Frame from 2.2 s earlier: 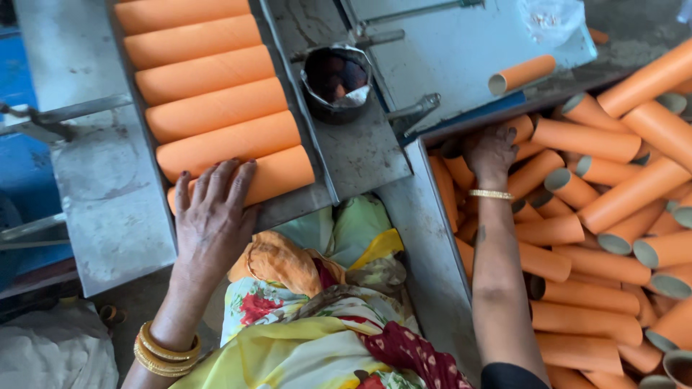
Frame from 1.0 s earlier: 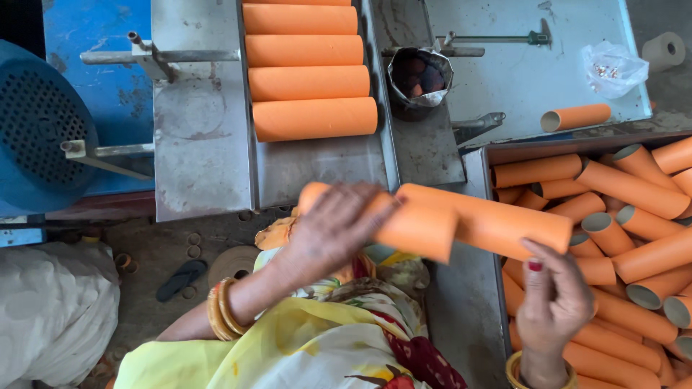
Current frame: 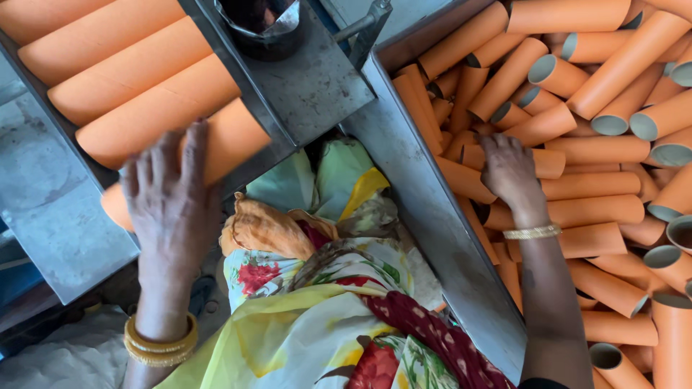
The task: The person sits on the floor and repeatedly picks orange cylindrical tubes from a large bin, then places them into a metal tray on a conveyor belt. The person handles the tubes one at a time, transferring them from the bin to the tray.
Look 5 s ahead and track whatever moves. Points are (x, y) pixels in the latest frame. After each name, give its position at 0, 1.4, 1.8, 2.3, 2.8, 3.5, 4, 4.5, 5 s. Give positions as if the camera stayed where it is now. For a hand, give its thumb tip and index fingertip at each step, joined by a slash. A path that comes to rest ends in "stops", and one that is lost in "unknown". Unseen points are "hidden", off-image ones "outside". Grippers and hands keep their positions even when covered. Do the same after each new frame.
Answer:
orange cardboard tube: (189, 164) (158, 109) (158, 109) (158, 109) (158, 109) (158, 109) (158, 109) hidden hidden
orange cardboard tube: hidden (189, 145) (163, 101) stops
orange cardboard tube: hidden (467, 143) (504, 118) (320, 207) (186, 149) (146, 111) stops
orange cardboard tube: hidden hidden hidden hidden (458, 153) (358, 208) (194, 170) (191, 161) (118, 73)
orange cardboard tube: hidden hidden hidden hidden hidden hidden hidden (498, 144) (616, 104)
left hand: (219, 188)/(201, 124) (208, 176)/(183, 130) (246, 200)/(224, 151) (324, 236)/(338, 183) (221, 172)/(194, 122) (339, 251)/(349, 191) (223, 191)/(198, 137) (238, 197)/(216, 151) (311, 238)/(299, 188)
right hand: (483, 164)/(479, 131) (437, 159)/(458, 122) (506, 138)/(544, 105) (422, 215)/(430, 158) (456, 186)/(454, 154) (452, 209)/(469, 149) (523, 142)/(559, 112) (503, 164)/(509, 154) (635, 191)/(644, 182)

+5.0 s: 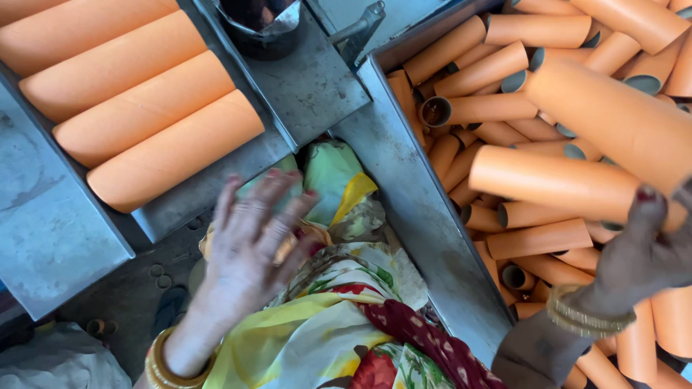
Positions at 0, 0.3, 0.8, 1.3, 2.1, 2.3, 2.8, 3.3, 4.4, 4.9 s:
orange cardboard tube: (616, 121) (372, 244) (185, 158) (147, 105) stops
orange cardboard tube: (573, 188) (382, 298) (382, 250) (331, 229) (185, 149) (173, 143) stops
orange cardboard tube: hidden hidden hidden hidden (509, 93) (491, 109) (247, 181) (196, 159) (140, 101) (140, 101)
orange cardboard tube: hidden hidden hidden hidden hidden hidden hidden hidden (349, 239) (181, 159)
left hand: (316, 243)/(308, 192) (366, 277)/(368, 210) (233, 177)/(211, 121) (337, 271)/(333, 196) (233, 182)/(204, 123) (303, 223)/(278, 159) (256, 217)/(241, 157) (225, 192)/(200, 132) (350, 253)/(375, 209) (213, 189)/(186, 127)
right hand: (626, 204)/(634, 196) (429, 264)/(434, 265) (415, 235)/(407, 229) (430, 204)/(424, 190) (528, 115)/(535, 121) (550, 153)/(545, 159) (450, 146)/(457, 122) (466, 177)/(481, 146) (416, 273)/(423, 202) (450, 156)/(471, 112)

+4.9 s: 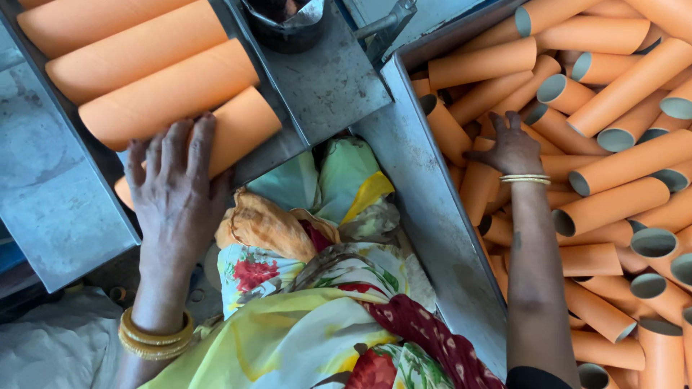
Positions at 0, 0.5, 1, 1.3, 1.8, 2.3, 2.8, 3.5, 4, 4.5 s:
orange cardboard tube: (200, 146) (148, 78) stops
orange cardboard tube: hidden (523, 160) (397, 249) (265, 179) (172, 120) stops
orange cardboard tube: hidden (507, 191) (420, 317) (433, 263) (376, 274) (246, 187) (206, 163) (178, 158) (165, 159) hidden
orange cardboard tube: hidden hidden hidden hidden hidden hidden (515, 107) outside (328, 52) (201, 169)
left hand: (230, 177)/(207, 114) (273, 191)/(259, 140) (387, 299)/(391, 201) (295, 209)/(286, 142) (336, 285)/(342, 202) (270, 221)/(254, 159) (238, 187)/(206, 136) (215, 185)/(173, 141) (249, 201)/(209, 144) (232, 195)/(211, 129)
right hand: (468, 158)/(492, 114) (507, 180)/(534, 151) (454, 327)/(465, 270) (454, 270)/(475, 225) (392, 313)/(410, 260) (441, 127)/(448, 93) (524, 92)/(554, 100) outside (356, 69)/(380, 25) (474, 105)/(496, 80)

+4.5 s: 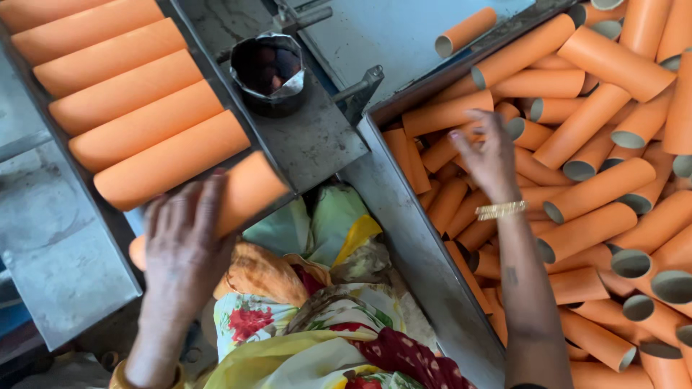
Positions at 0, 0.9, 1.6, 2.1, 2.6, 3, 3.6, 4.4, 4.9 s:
orange cardboard tube: (211, 211) (143, 108) stops
orange cardboard tube: hidden (467, 158) (201, 196) (203, 197) (163, 149) stops
orange cardboard tube: hidden hidden hidden hidden (502, 183) (331, 306) (175, 178) stops
orange cardboard tube: hidden hidden hidden hidden (527, 149) (303, 279) (331, 281) (196, 202) (193, 196)
left hand: (237, 233)/(219, 175) (325, 252)/(315, 196) (211, 230)/(187, 178) (216, 219)/(189, 181) (289, 254)/(272, 211) (327, 294)/(339, 253) (299, 268)/(278, 211) (227, 223)/(212, 172) (242, 223)/(221, 173)
right hand: (451, 137)/(468, 114) (508, 190)/(517, 191) (394, 158)/(400, 127) (405, 155)/(404, 147) (514, 192)/(559, 188) (397, 306)/(435, 257) (421, 289)/(433, 260) (455, 151)/(473, 122) (493, 140)/(503, 114)

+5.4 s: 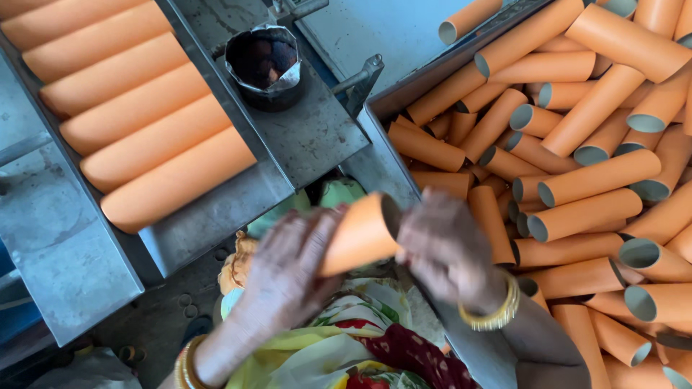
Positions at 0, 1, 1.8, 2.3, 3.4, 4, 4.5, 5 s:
orange cardboard tube: (341, 240) (181, 201) (262, 138) stops
orange cardboard tube: hidden (430, 133) (259, 220) (206, 147) stops
orange cardboard tube: hidden hidden (401, 257) (386, 258) (185, 196) (202, 200) hidden hidden
orange cardboard tube: hidden hidden hidden hidden (466, 205) (341, 238) (206, 185) (202, 177)
orange cardboard tube: hidden hidden hidden hidden (529, 200) (529, 200) (491, 188) (469, 180)
left hand: (332, 275)/(330, 207) (226, 220)/(201, 173) (258, 250)/(243, 189) (283, 274)/(266, 210) (211, 217)/(182, 174) (307, 275)/(306, 212) (210, 219)/(181, 182) (352, 270)/(375, 240)
right hand: (418, 238)/(419, 221) (461, 147)/(469, 142) (387, 285)/(393, 270) (372, 294)/(381, 280) (452, 232)/(473, 190) (422, 243)/(426, 203) (471, 217)/(484, 182) (463, 248)/(490, 200)

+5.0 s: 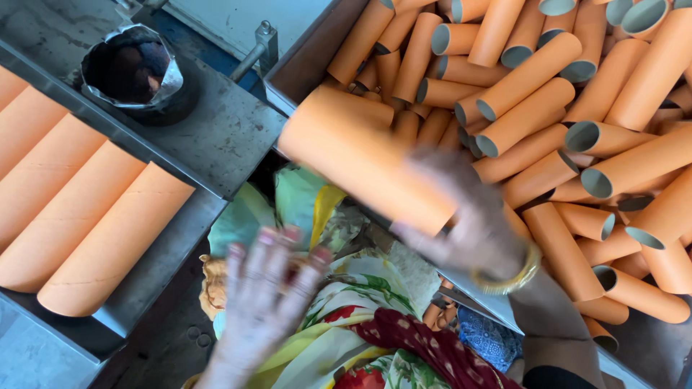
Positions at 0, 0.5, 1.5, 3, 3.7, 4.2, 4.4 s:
orange cardboard tube: (368, 168) (149, 281) (105, 243) hidden hidden hidden hidden
orange cardboard tube: hidden hidden (295, 260) (106, 241) (64, 221) stops
orange cardboard tube: hidden hidden hidden (396, 96) (116, 237) stops
orange cardboard tube: hidden hidden hidden (427, 149) (174, 260) (149, 263) (154, 261)
left hand: (310, 275)/(315, 244) (201, 275)/(156, 226) (283, 285)/(280, 230) (180, 265)/(134, 235) (200, 287)/(157, 244) (184, 277)/(140, 243) (188, 276)/(140, 243)
right hand: (406, 223)/(413, 171) (459, 147)/(456, 122) (382, 207)/(363, 199) (479, 113)/(488, 112) (216, 196)/(199, 192) (399, 96)/(390, 80) (466, 130)/(446, 110)

